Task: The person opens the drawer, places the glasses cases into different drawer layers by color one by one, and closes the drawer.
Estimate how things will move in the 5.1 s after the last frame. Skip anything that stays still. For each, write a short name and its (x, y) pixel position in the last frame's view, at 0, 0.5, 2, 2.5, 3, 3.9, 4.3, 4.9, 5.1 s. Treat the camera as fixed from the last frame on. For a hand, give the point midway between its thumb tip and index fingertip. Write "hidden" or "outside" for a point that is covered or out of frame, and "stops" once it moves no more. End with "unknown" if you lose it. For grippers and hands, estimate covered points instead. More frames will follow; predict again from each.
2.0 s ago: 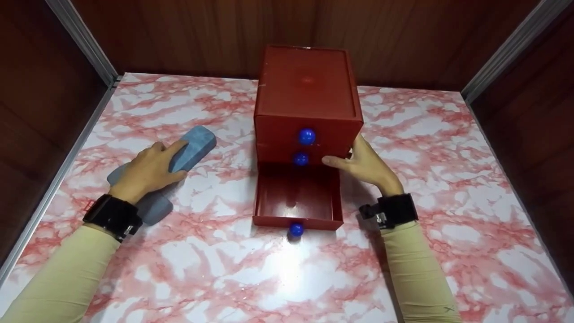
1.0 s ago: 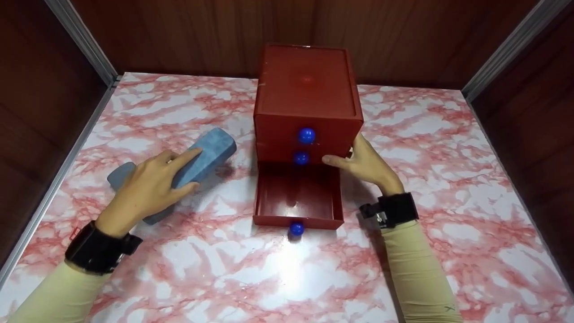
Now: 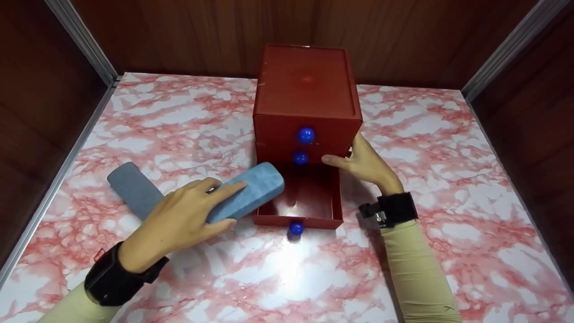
light blue glasses case: (246, 194) (272, 196) (305, 183) (314, 183) (320, 185) stops
left hand: (245, 199) (271, 201) (308, 187) (317, 186) (329, 187) (330, 187) (331, 187) (329, 187) (323, 185)

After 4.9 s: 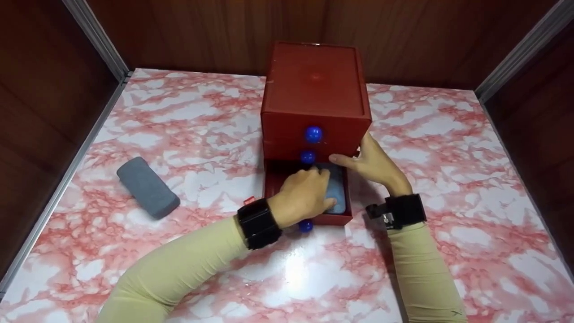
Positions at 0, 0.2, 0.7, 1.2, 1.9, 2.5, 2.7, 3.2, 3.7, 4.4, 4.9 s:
gray glasses case: (148, 188) (148, 188) (148, 188) (148, 188) (148, 188) (148, 186) (148, 186) (139, 183) (136, 181) (153, 175) (176, 173)
left hand: (335, 186) (330, 185) (296, 169) (246, 151) (176, 155) (171, 175) (167, 176) (153, 179) (146, 178) (161, 175) (181, 174)

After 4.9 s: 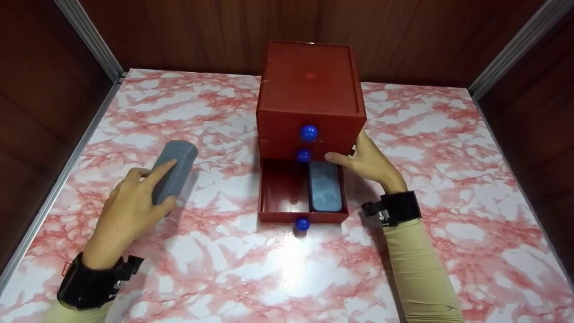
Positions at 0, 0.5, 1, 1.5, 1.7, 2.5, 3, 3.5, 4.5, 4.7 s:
gray glasses case: (172, 173) (201, 179) (234, 186) (263, 191) (274, 190) (285, 179) stops
left hand: (177, 174) (206, 182) (239, 190) (267, 194) (276, 193) (295, 182) (298, 176) (301, 172) (300, 178) (300, 180)

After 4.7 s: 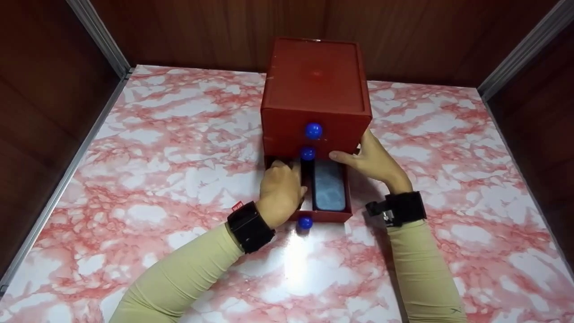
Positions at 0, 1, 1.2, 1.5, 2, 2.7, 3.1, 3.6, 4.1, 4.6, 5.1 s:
red drawer with blue knob: (307, 193) (307, 193) (307, 193) (307, 193) (307, 193) (307, 193) (307, 193) (306, 193) (307, 192) (306, 186) (306, 180)
left hand: (304, 178) (303, 195) (299, 201) (297, 216) (297, 225) (307, 227) (312, 230) (314, 222) (315, 219) (314, 207) (315, 194)

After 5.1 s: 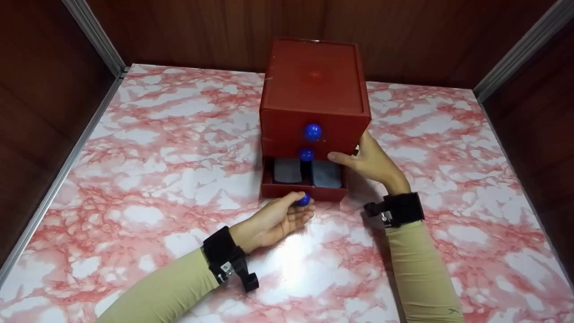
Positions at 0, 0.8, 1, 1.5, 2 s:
red drawer with blue knob: (304, 180) (304, 173) (303, 171) (302, 167) (302, 166)
left hand: (313, 195) (312, 180) (312, 177) (311, 171) (311, 169)

